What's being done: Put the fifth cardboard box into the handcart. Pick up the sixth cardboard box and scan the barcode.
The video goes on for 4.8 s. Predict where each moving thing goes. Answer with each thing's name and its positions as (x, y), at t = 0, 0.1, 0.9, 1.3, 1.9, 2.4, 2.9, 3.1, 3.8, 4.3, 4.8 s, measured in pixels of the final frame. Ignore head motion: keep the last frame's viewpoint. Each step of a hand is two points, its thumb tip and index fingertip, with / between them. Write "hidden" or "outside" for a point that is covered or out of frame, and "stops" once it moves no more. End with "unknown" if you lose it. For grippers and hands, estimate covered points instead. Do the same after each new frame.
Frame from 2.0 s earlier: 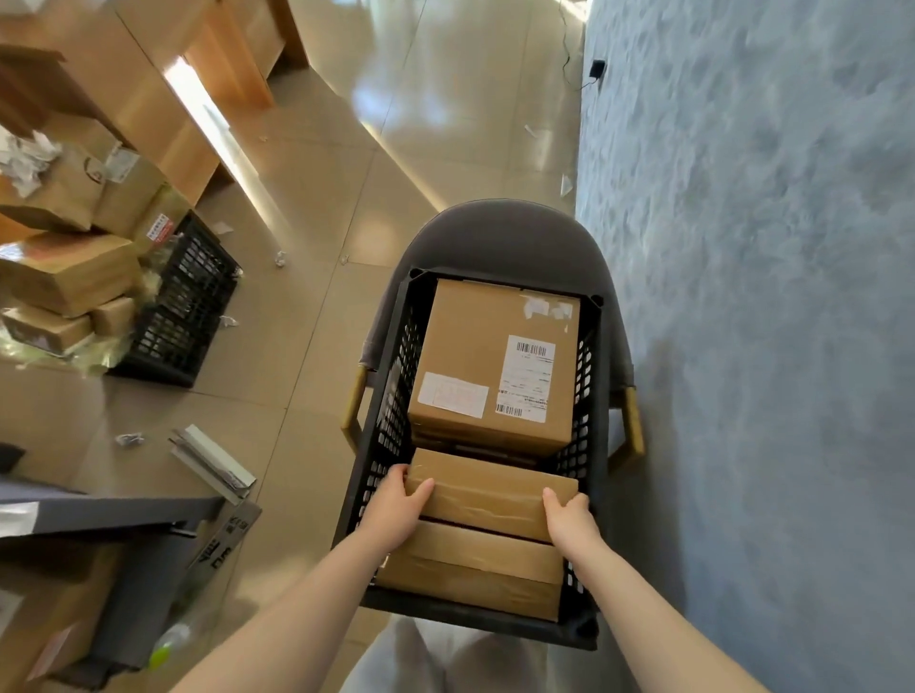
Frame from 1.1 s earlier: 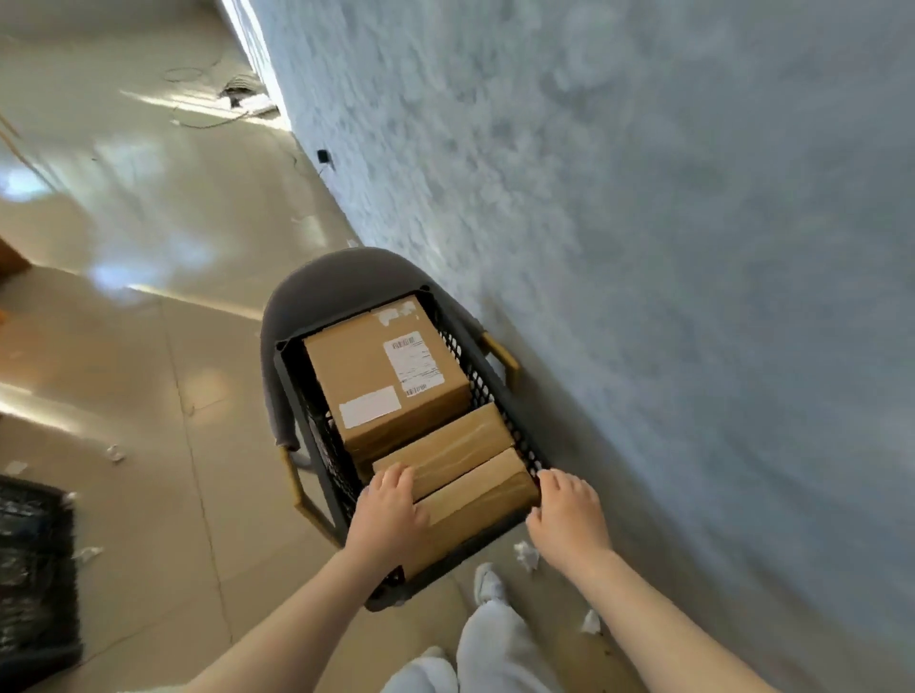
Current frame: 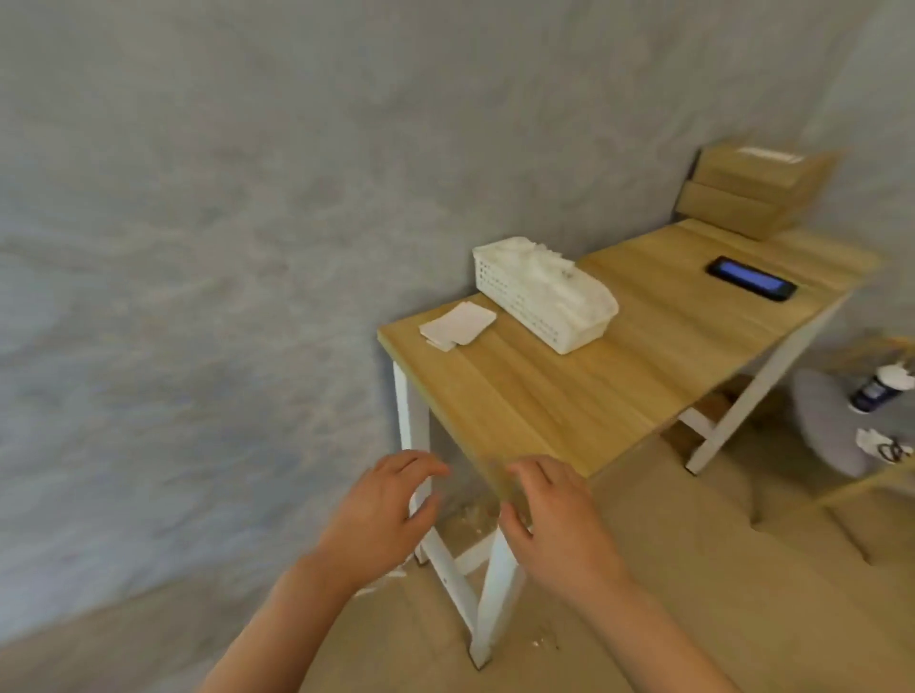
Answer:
flat cardboard box with shipping label: (762, 170) (762, 170) (762, 170) (762, 170) (762, 170) (772, 170) (723, 192) (681, 223) (661, 254) stops
left hand: (438, 492)/(449, 477) (513, 454)/(519, 439) (810, 311)/(815, 297) (827, 265)/(829, 251) (799, 193)/(782, 176) (803, 173)/(784, 163) (764, 199)/(736, 196) (712, 241)/(695, 234) (696, 274)/(640, 271) (688, 289)/(645, 261) (687, 292)/(637, 267)
right hand: (503, 500)/(502, 468) (576, 474)/(574, 446) outside outside (869, 201)/(866, 191) (843, 156)/(834, 155) (802, 174)/(794, 176) (753, 207)/(752, 204) (717, 231)/(715, 222) (618, 237)/(607, 237) (614, 239)/(609, 241)

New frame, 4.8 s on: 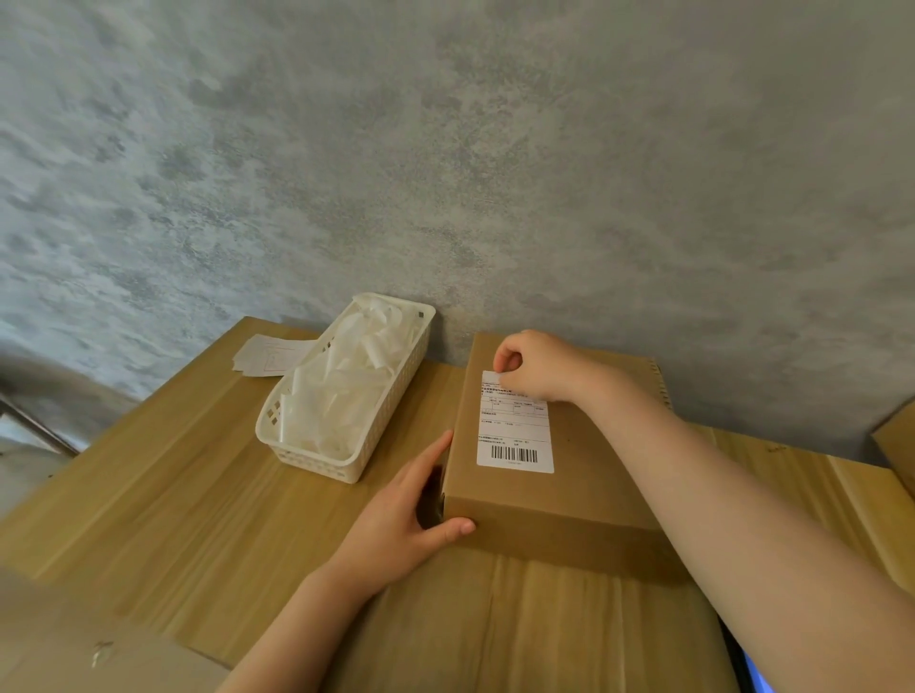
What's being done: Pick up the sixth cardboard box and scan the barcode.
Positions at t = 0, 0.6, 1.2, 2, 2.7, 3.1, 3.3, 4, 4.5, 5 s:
black handheld barcode scanner: (752, 673) (752, 673) (752, 673) (817, 586) (651, 501) (662, 509) (670, 521) (696, 540) (721, 576) (725, 575)
left hand: (479, 524)/(451, 428) (471, 522)/(445, 427) (487, 467)/(495, 442) (440, 460)/(453, 427) (438, 455)/(458, 433) stops
right hand: (503, 375)/(494, 372) (533, 389)/(522, 380) (728, 503)/(737, 478) (749, 572)/(834, 564) (607, 522)/(667, 486) (604, 528)/(664, 492) (610, 535)/(674, 504) (628, 548)/(709, 534) (639, 574)/(768, 577) (645, 568)/(772, 576)

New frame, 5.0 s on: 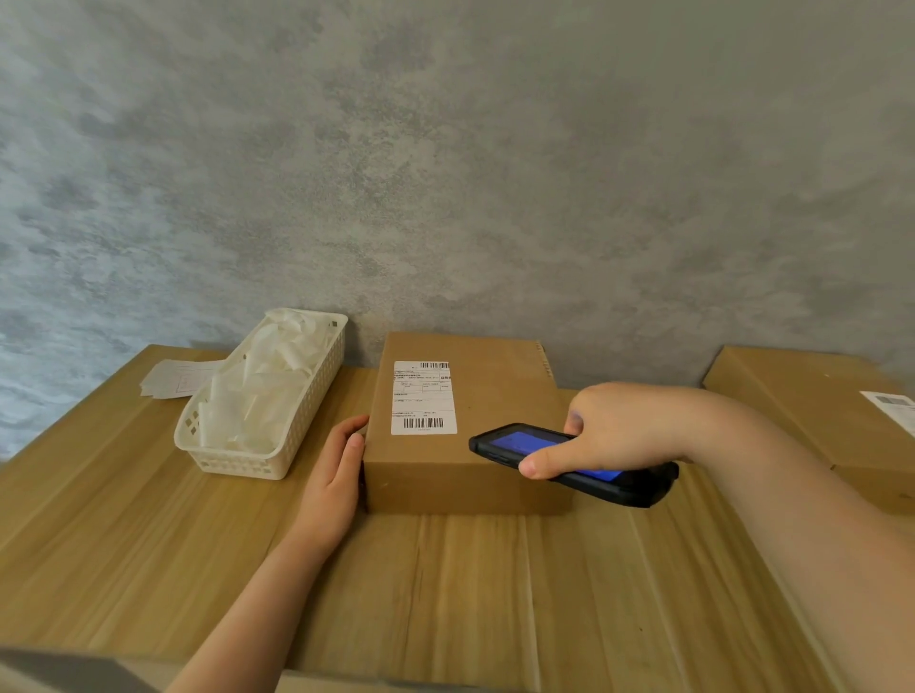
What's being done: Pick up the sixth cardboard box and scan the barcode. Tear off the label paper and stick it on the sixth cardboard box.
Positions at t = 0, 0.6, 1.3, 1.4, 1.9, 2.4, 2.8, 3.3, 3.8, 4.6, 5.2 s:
black handheld barcode scanner: (572, 463) (659, 528) (616, 468) stops
white sticker label with red stamp: hidden hidden hidden hidden hidden hidden hidden (197, 384) (194, 385) (300, 380) (464, 434)
left hand: (357, 433)/(375, 415) (356, 434)/(374, 418) (356, 443)/(357, 420) (337, 437)/(335, 412) (169, 381)/(169, 368) (181, 397)/(180, 384) (182, 396)/(177, 386) (199, 404)/(182, 383) (181, 404)/(178, 388) (259, 357)/(271, 350) (398, 435)/(415, 434)
right hand: (517, 467)/(602, 458) (615, 515)/(673, 532) (602, 447)/(646, 426) (563, 409)/(595, 383) (349, 388)/(358, 363) (358, 390)/(359, 391) (359, 392)/(361, 397) (359, 392)/(362, 398) (358, 393)/(360, 395) (396, 400)/(399, 376) (486, 434)/(478, 424)

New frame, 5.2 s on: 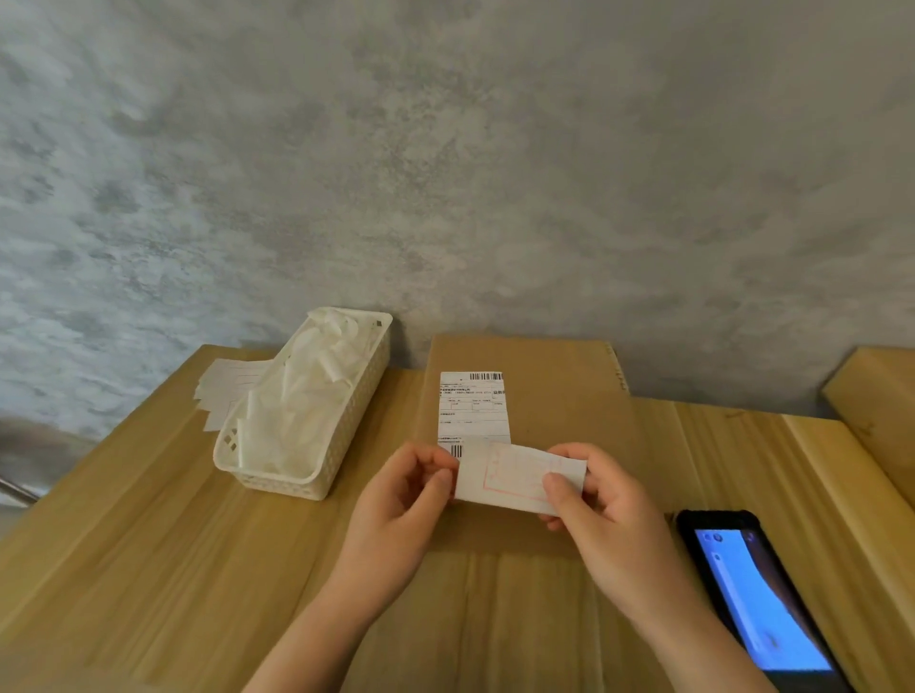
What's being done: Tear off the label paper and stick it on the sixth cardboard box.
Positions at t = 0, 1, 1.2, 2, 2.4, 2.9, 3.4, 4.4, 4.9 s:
white sticker label with red stamp: (520, 477) (528, 471) (527, 470) (518, 463) (510, 469) (580, 404) (562, 410) (506, 459) (522, 451)
translucent label backing paper: hidden hidden hidden hidden (478, 492) (276, 342) (303, 374) hidden hidden
left hand: (442, 472)/(462, 475) (458, 494)/(468, 499) (459, 494)/(469, 496) (499, 493)/(507, 494) (453, 488)/(461, 488) (253, 362)/(266, 367) (288, 380)/(272, 382) (484, 456)/(494, 464) (489, 443)/(506, 455)
right hand: (548, 476)/(538, 466) (555, 470)/(546, 458) (551, 471)/(542, 459) (507, 491)/(506, 482) (551, 447)/(545, 460) (611, 400)/(599, 401) (597, 405)/(586, 407) (504, 488)/(501, 483) (590, 459)/(591, 478)

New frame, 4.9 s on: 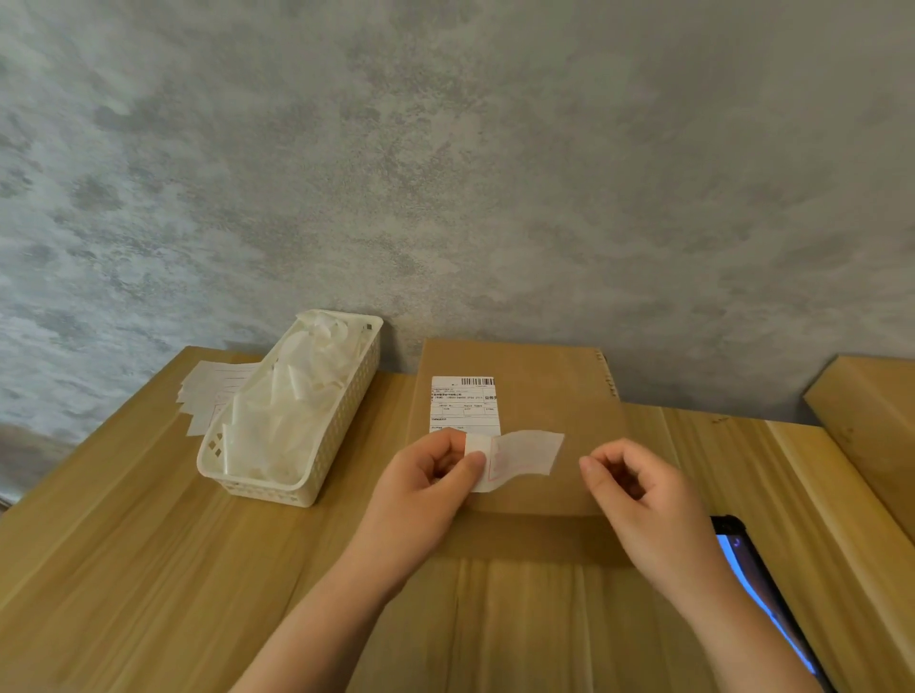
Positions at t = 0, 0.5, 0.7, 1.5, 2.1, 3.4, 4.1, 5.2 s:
flat cardboard box with shipping label: (522, 443) (522, 443) (522, 443) (522, 443) (522, 443) (470, 534) outside outside
white sticker label with red stamp: (515, 457) (570, 458) (580, 468) (580, 477) (581, 478) (551, 620) outside outside
left hand: (482, 449)/(499, 461) (522, 441)/(520, 466) (535, 454)/(534, 464) (548, 495)/(558, 474) (470, 480)/(467, 430) (297, 589)/(352, 588) outside outside
right hand: (582, 465)/(583, 484) (617, 455)/(620, 484) (620, 462)/(637, 491) (603, 501)/(593, 460) (656, 496)/(655, 448) (627, 495)/(564, 503) outside outside

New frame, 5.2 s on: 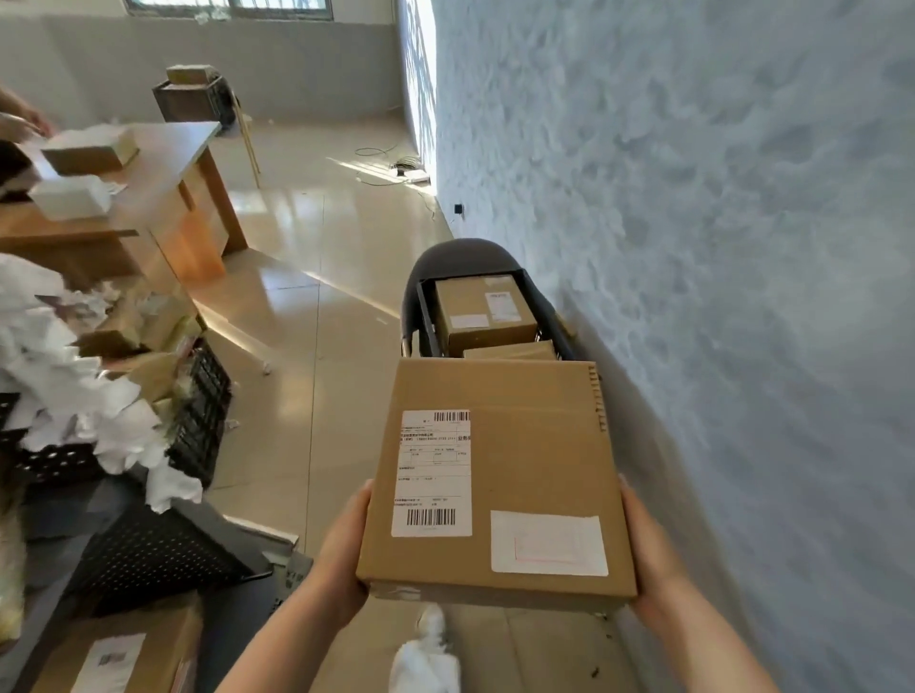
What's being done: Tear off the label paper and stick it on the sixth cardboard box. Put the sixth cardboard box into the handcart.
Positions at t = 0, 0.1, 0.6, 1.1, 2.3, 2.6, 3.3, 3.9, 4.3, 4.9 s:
flat cardboard box with shipping label: (497, 479) (497, 425) (499, 323) (507, 331) (496, 327) (496, 327) hidden hidden hidden hidden
white sticker label with red stamp: (549, 544) (542, 484) (529, 367) (539, 365) (536, 343) (536, 343) hidden hidden hidden hidden
left hand: (387, 490)/(414, 499) (401, 437)/(425, 441) (435, 332)/(448, 337) (455, 340)/(468, 351) (534, 317)/(545, 301) (654, 439)/(679, 434) unknown
right hand: (612, 477)/(573, 495) (598, 424)/(563, 441) (562, 325)/(548, 331) (542, 322)/(543, 334) (607, 362)/(619, 354) (711, 512)/(741, 509) unknown

